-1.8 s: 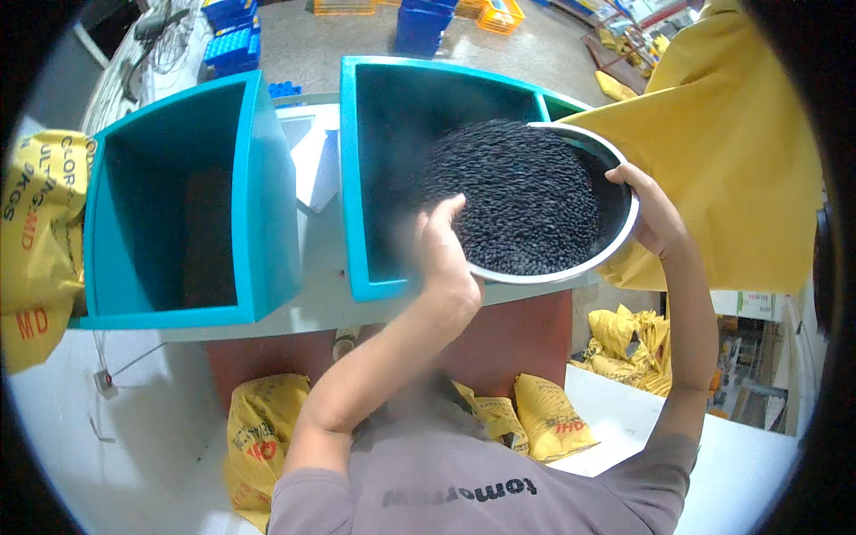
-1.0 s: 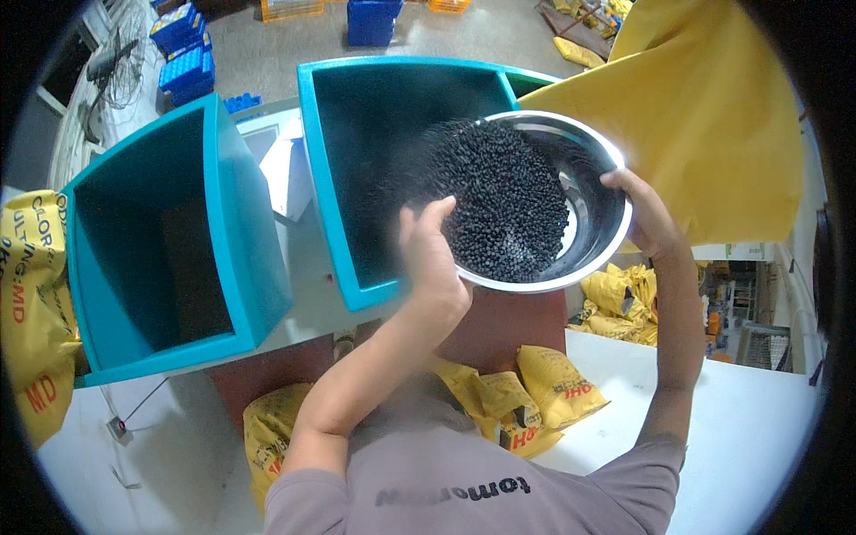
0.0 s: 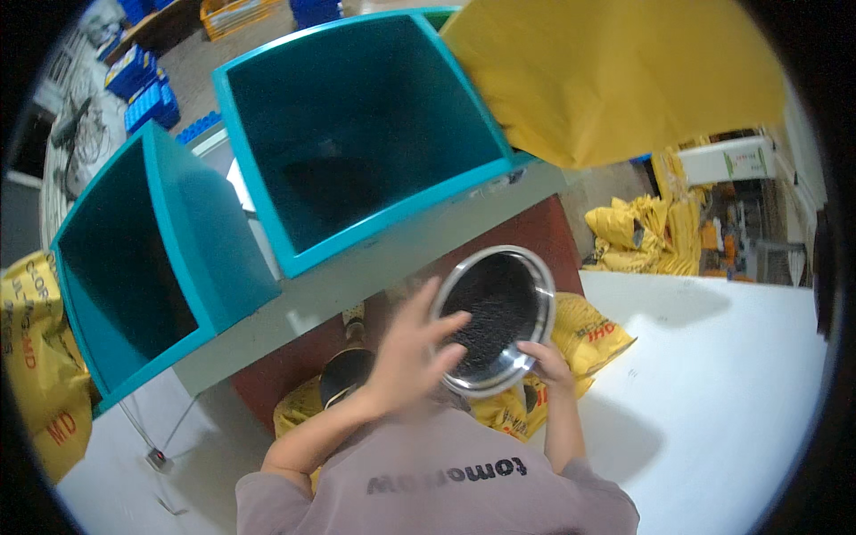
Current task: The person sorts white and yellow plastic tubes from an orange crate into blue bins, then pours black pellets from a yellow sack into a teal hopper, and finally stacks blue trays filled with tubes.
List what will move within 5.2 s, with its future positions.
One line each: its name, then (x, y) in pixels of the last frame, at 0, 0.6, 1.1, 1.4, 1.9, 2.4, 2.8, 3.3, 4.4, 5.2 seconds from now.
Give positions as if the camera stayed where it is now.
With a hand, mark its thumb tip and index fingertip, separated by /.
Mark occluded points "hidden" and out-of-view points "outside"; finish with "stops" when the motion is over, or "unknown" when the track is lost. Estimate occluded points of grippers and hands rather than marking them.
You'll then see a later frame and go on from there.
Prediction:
steel bowl: (492, 321) (396, 270) (397, 263) (397, 263) (397, 263) (397, 263) (397, 263) (397, 263) (397, 263) hidden
yellow sack: (615, 74) (615, 74) (615, 74) (615, 74) (615, 74) (552, 29) (590, 57) (518, 66) (690, 121) (690, 121)
yellow sack: hidden hidden (639, 68) (639, 68) (639, 68) (639, 68) (639, 68) (653, 65) (676, 71) (677, 77)
left hand: (451, 349)/(458, 315) (357, 360)/(354, 347) (527, 288)/(523, 278) (556, 264)/(547, 258) (617, 209)/(612, 204) (539, 69)/(525, 71) (571, 44)/(561, 56) outside (664, 105)/(666, 96) (651, 113)/(644, 101)
right hand: (519, 345)/(513, 331) (395, 301)/(397, 294) (475, 329)/(475, 321) (547, 330)/(545, 333) (561, 297)/(556, 297) (604, 248)/(601, 247) (631, 211)/(628, 209) (679, 96)/(678, 93) (718, 92)/(718, 91) (673, 167)/(669, 163)

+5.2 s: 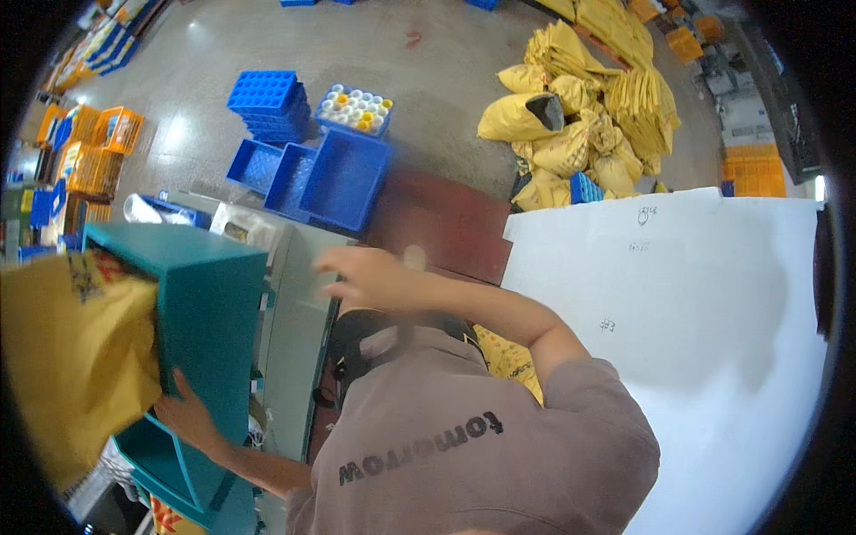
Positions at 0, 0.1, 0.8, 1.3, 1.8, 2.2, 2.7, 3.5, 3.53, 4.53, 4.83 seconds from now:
left hand: (173, 369)/(157, 374) (204, 361)/(184, 368) (410, 153)/(401, 152) (412, 101)/(408, 105) (377, 19)/(371, 21) (336, 56)/(336, 61) (315, 29)/(314, 34) (267, 45)/(267, 49) (263, 46)/(264, 50) (152, 133)/(155, 135) (119, 164)/(121, 170)
right hand: (330, 295)/(326, 272) (407, 265)/(409, 256) (493, 168)/(495, 169) (465, 76)/(464, 77) (421, 36)/(422, 37) (341, 1)/(341, 1) (354, 1)/(355, 2) (308, 11)/(309, 12) (303, 12)/(304, 13) (172, 83)/(174, 83) (129, 128)/(131, 128)

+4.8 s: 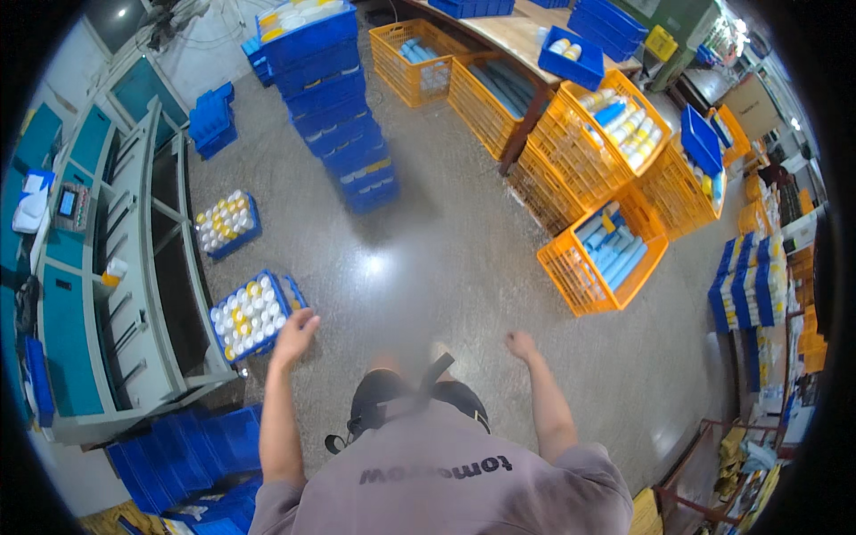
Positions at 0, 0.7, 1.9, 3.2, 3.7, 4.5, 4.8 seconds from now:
tall stack of blue trays with tubes: (328, 107) (300, 93) (273, 56) (310, 26) (294, 6) (298, 2) outside
left hand: (317, 319)/(311, 311) (273, 24)/(265, 16) (265, 5)/(257, 6) outside outside outside outside
right hand: (503, 339)/(507, 339) (371, 111)/(376, 110) (322, 50)/(321, 57) (332, 25)/(334, 30) (305, 7)/(307, 11) stops

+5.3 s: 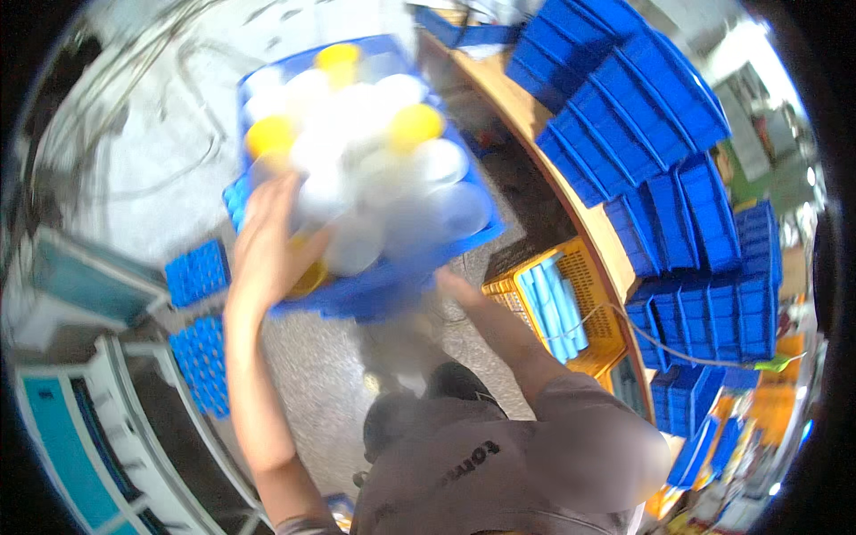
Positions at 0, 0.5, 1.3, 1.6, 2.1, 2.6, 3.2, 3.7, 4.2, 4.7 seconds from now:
tall stack of blue trays with tubes: (361, 187) (345, 190) (318, 97) (302, 83) (701, 369) stops
blue plastic bin: (701, 377) (701, 377) (701, 377) (701, 377) (701, 377) (701, 377) (701, 377) (709, 407) (699, 431) (679, 419)
left hand: (321, 234)/(295, 177) (320, 234)/(277, 178) (285, 60)/(258, 50) (260, 51)/(242, 37) (407, 10)/outside (488, 416)/(511, 417) (677, 403)/(694, 398) (688, 429)/(692, 425) (672, 470)/(674, 467) (660, 458)/(665, 449)
right hand: (416, 241)/(411, 248) (390, 252)/(387, 271) (404, 185)/(397, 195) (447, 226)/(444, 231) (425, 305)/(430, 306) (438, 434)/(431, 434) (552, 474)/(544, 474) (674, 438)/(676, 438) (701, 412)/(702, 406) (713, 427)/(716, 429)

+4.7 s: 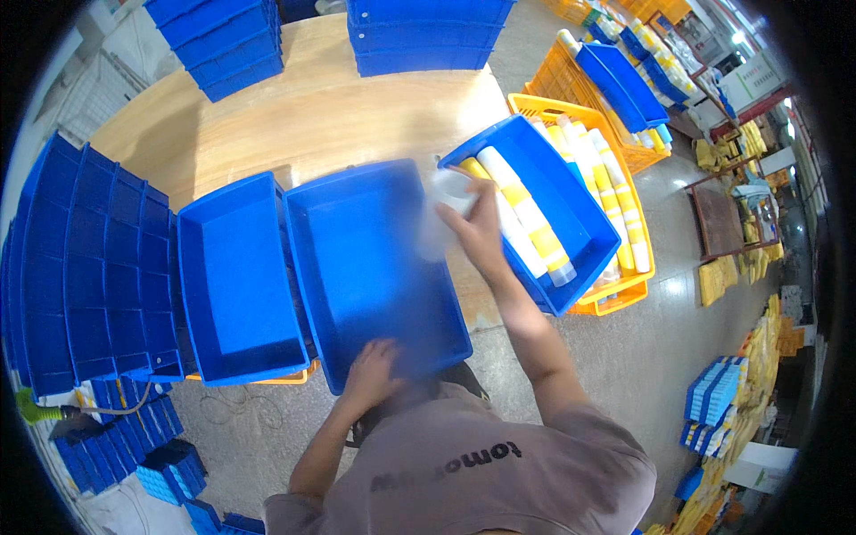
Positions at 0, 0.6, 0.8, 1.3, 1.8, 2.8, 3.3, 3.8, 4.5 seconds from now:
stack of yellow and white tubes: (527, 214) (527, 214) (527, 214) (507, 219) (375, 376) (333, 335) (316, 341) (321, 357) (326, 347)
white plastic tube: (452, 191) (353, 196) (339, 196) stops
translucent plastic tube: hidden hidden hidden hidden hidden hidden (336, 249) (340, 226) (340, 226)
left hand: (404, 369)/(399, 346) (383, 353)/(376, 334) (382, 351)/(376, 333) (438, 247)/(422, 228) (341, 295)/(382, 287) (320, 281)/(356, 291) (300, 293)/(339, 301) (309, 331)/(337, 336) (310, 339)/(337, 345)
right hand: (435, 207)/(462, 188) (349, 218)/(353, 188) (436, 191)/(449, 167) (511, 221)/(517, 217) (372, 253)/(354, 275) (372, 244)/(354, 257) (345, 250)/(328, 267) (336, 284)/(324, 300) (337, 304)/(331, 310)

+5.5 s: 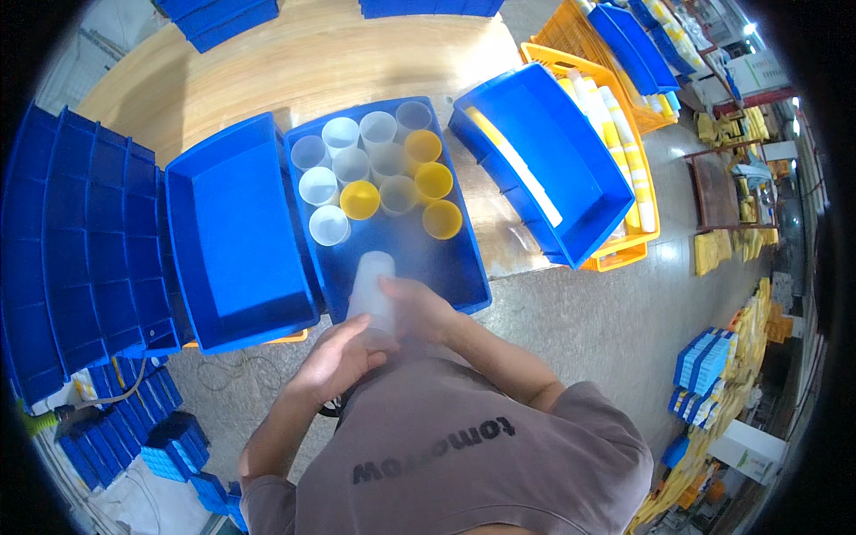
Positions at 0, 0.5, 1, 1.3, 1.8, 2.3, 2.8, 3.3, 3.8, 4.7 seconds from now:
stack of white tubes with yellow tip: (515, 166) (513, 160) (483, 186) (383, 378) (376, 412) (380, 409) (368, 397) (402, 391) (384, 367) (341, 429)
white plastic tube: hidden hidden hidden hidden hidden (409, 295) (418, 267) stops
left hand: (362, 309)/(379, 309) (350, 257)/(379, 259) (454, 233)/(435, 225) (352, 322)/(402, 309) (351, 377)/(393, 369) (360, 371)/(395, 365) (347, 394)/(383, 388) (381, 388)/(400, 380) (371, 367)/(388, 364) (339, 457)/(329, 411)
right hand: (391, 265)/(369, 279) (524, 188)/(521, 182) (531, 230)/(525, 198) (435, 282)/(410, 277) (384, 314)/(367, 332) (412, 282)/(387, 301) (370, 317)/(353, 331) (423, 370)/(397, 361) (413, 342)/(398, 312) (366, 333)/(351, 288)

